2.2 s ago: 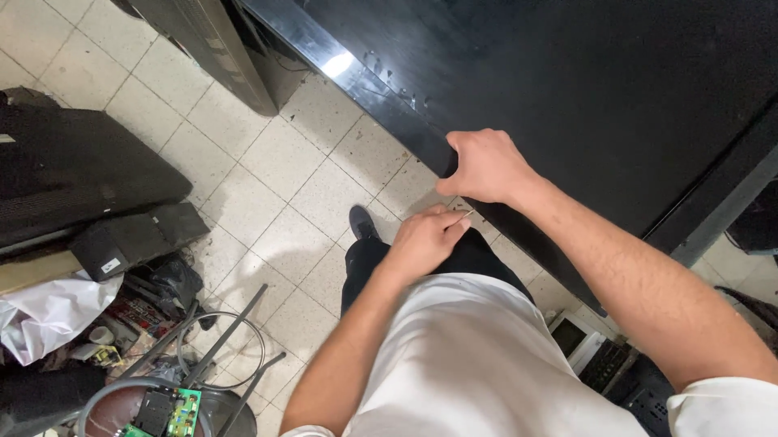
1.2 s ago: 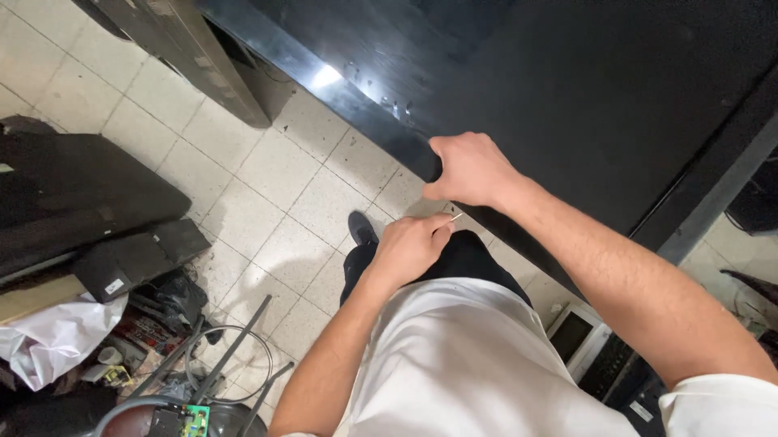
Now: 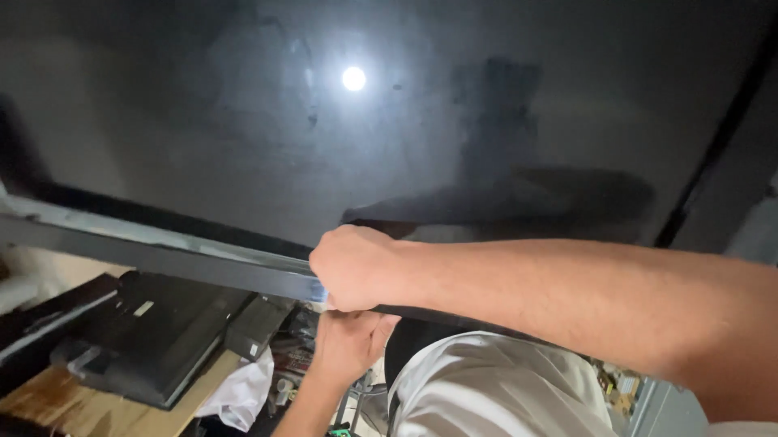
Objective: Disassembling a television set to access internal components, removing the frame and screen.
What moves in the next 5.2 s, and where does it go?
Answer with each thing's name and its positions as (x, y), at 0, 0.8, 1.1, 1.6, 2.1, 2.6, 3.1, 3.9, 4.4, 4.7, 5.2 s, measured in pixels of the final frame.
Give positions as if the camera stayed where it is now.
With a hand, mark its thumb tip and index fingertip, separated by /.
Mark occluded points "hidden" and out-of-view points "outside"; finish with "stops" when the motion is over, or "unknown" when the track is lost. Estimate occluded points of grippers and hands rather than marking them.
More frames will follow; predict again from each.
black Sony TV bezel frame: (292, 285) (291, 287) (292, 291) (290, 297) (289, 299) (291, 297) (286, 299) (285, 306) (293, 279) (284, 287) (277, 259)
left hand: (392, 315)/(367, 333) (394, 324)/(369, 349) (396, 327)/(373, 350) (397, 333)/(377, 356) (410, 333)/(390, 353) (444, 328)/(430, 343) (471, 349)/(465, 357) (491, 355)/(466, 379) (490, 337)/(469, 350) (493, 342)/(473, 356) (490, 359)/(467, 366)
right hand: (342, 292)/(356, 288) (332, 307)/(357, 289) (331, 309)/(357, 285) (329, 312)/(350, 284) (328, 312)/(347, 286) (321, 307)/(338, 298) (319, 316)/(343, 287) (314, 323)/(333, 301) (334, 307)/(344, 287) (349, 319)/(354, 284) (533, 353)/(550, 304)

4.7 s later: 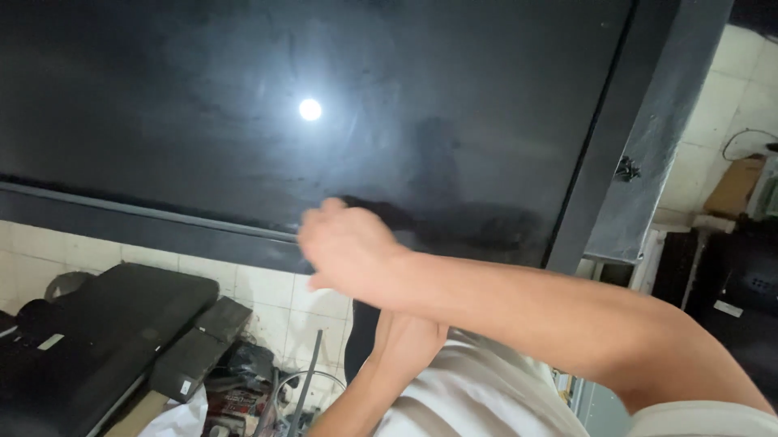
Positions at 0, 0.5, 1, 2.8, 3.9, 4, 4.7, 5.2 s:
black Sony TV bezel frame: (261, 251) (249, 238) (266, 242) (277, 245) (217, 286) (230, 294) (239, 316) (285, 289)
left hand: (453, 307)/(436, 324) (452, 308)/(432, 325) (468, 312)/(447, 330) outside outside outside outside unknown
right hand: (324, 284)/(329, 249) (487, 309)/(498, 263) (490, 315)/(492, 277) unknown

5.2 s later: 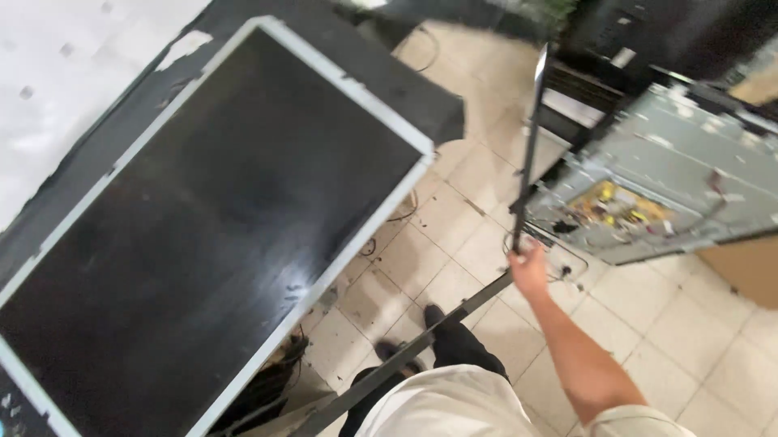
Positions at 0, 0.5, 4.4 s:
black Sony TV bezel frame: (401, 358) hidden outside
right hand: (513, 253)/(532, 240) (535, 356)/(554, 344) outside

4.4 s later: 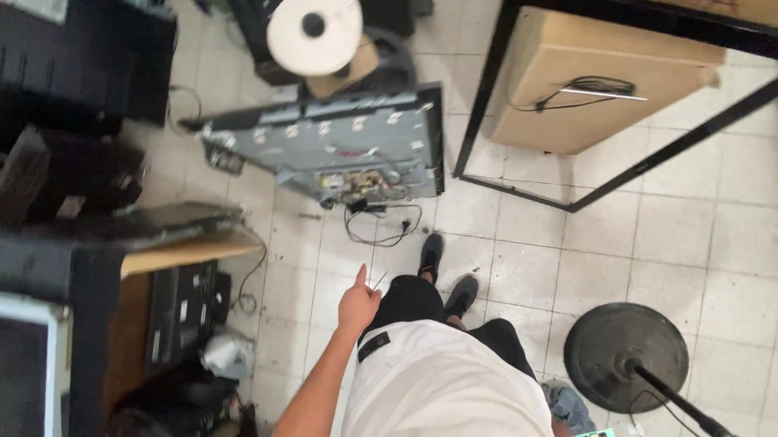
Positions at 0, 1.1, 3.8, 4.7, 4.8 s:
black Sony TV bezel frame: (644, 164) (583, 192) stops
small black-handled screwdriver: (376, 288) outside hidden hidden hidden
flat TV with exposed metal back and circuit board: (334, 146) (334, 146) (349, 149) (348, 161) (346, 164)
left hand: (378, 287)/(368, 264) outside unknown
right hand: (569, 416)/(564, 410) (434, 393)/(444, 384) (299, 127)/(309, 97) (284, 151)/(309, 128) (280, 156)/(307, 133)

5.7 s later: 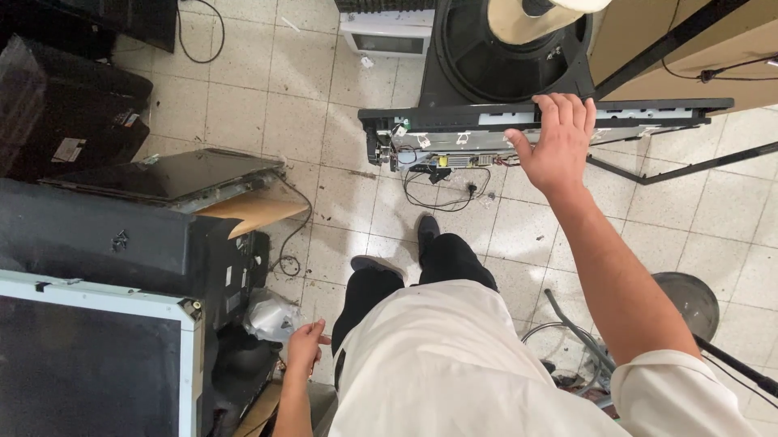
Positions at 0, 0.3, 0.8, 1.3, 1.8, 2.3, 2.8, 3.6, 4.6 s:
small black-handled screwdriver: hidden hidden hidden hidden hidden hidden hidden (308, 152) (330, 180)
flat TV with exposed metal back and circuit board: (511, 134) (507, 133) (506, 129) (506, 127) (505, 125) (505, 121) (519, 121) (502, 156) (506, 215)
left hand: (321, 320)/(326, 330) (322, 327)/(327, 336) (321, 330)/(325, 337) (320, 332)/(324, 335) (320, 331)/(323, 332) (322, 329)/(324, 329) (319, 299)/(323, 307) (316, 156)/(314, 167) (337, 174)/(333, 185)
right hand: (507, 127)/(536, 100) (507, 129)/(536, 100) (505, 117)/(535, 91) (504, 112)/(535, 86) (503, 109)/(534, 84) (505, 107)/(536, 81) (507, 129)/(538, 102) (503, 212)/(530, 196) (505, 275)/(521, 299)

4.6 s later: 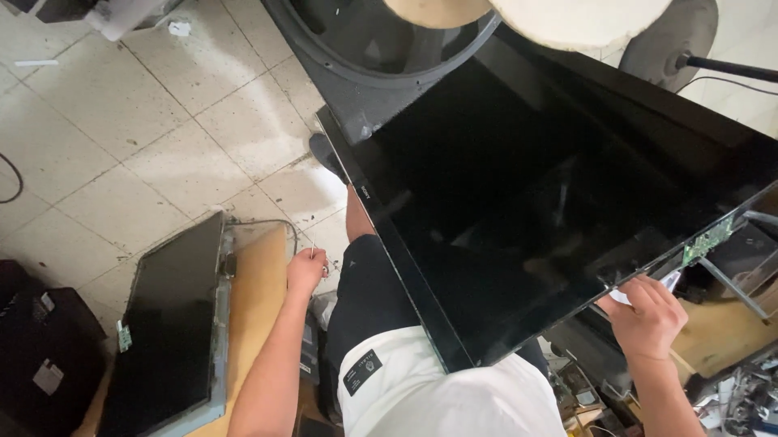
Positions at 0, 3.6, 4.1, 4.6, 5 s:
small black-handled screwdriver: (319, 261) outside outside outside outside
flat TV with exposed metal back and circuit board: (541, 188) hidden hidden outside outside
left hand: (319, 251)/(326, 261) outside outside outside outside

